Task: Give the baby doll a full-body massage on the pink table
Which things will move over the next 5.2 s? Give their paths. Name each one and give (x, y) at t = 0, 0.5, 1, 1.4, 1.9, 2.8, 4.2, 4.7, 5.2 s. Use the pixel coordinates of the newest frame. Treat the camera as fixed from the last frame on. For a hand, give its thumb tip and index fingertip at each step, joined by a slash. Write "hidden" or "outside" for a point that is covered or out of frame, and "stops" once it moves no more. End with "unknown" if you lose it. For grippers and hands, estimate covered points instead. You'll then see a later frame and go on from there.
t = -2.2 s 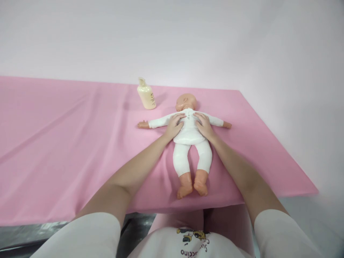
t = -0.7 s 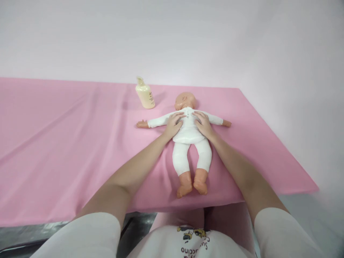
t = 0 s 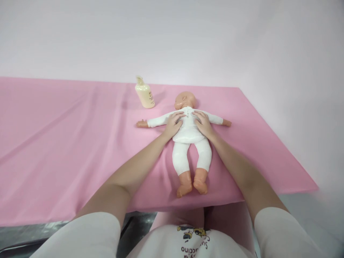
right hand: (195, 120)/(190, 114) (195, 120)/(191, 115) (195, 120)/(191, 117) (195, 120)/(192, 119) stops

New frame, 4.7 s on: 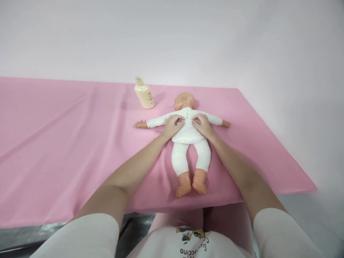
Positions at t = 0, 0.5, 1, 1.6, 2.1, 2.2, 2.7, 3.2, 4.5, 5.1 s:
left hand: (184, 122)/(184, 121) (184, 122)/(184, 123) (185, 123)/(181, 126) (186, 125)/(183, 127) (186, 128)/(183, 129) (186, 128)/(183, 130) (188, 133)/(185, 129) (189, 130)/(185, 129) (185, 124)/(185, 126) (184, 124)/(185, 125)
right hand: (193, 121)/(193, 122) (193, 121)/(193, 121) (191, 123)/(193, 123) (189, 125)/(192, 126) (187, 129)/(192, 129) (187, 129)/(191, 130) (187, 133)/(191, 130) (188, 129)/(190, 130) (188, 125)/(188, 125) (188, 125)/(188, 123)

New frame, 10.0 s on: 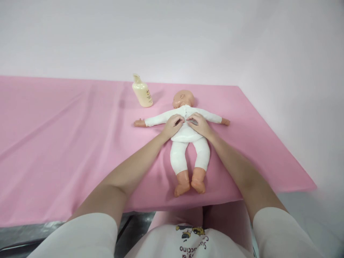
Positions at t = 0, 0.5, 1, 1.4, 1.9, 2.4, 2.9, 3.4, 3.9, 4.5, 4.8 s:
left hand: (183, 122)/(184, 124) (183, 122)/(184, 124) (183, 122)/(184, 124) (183, 122)/(184, 123) (181, 122)/(183, 120) (181, 121)/(183, 119) (181, 121)/(183, 119) (176, 119)/(183, 118) (179, 119)/(183, 111) (179, 119)/(183, 112) (183, 122)/(186, 119)
right hand: (188, 122)/(187, 122) (188, 122)/(188, 123) (188, 122)/(187, 121) (188, 122)/(187, 122) (188, 123)/(188, 122) (188, 122)/(187, 122) (191, 120)/(187, 119) (195, 119)/(189, 118) (193, 118)/(190, 110) (194, 118)/(189, 113) (193, 119)/(189, 118)

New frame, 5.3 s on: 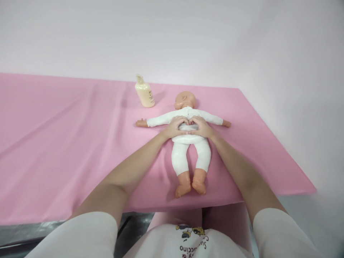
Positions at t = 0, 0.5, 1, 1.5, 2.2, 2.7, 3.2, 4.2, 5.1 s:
left hand: (191, 133)/(188, 127) (190, 126)/(188, 126) (188, 124)/(187, 125) (186, 123)/(186, 125) (184, 121)/(185, 120) (180, 119)/(182, 120) (177, 119)/(176, 123) (177, 119)/(173, 122) (177, 120)/(168, 122)
right hand: (186, 133)/(189, 127) (189, 126)/(192, 128) (190, 123)/(192, 124) (191, 123)/(197, 126) (193, 120)/(193, 120) (197, 119)/(197, 120) (200, 117)/(200, 124) (201, 118)/(205, 118) (199, 117)/(200, 121)

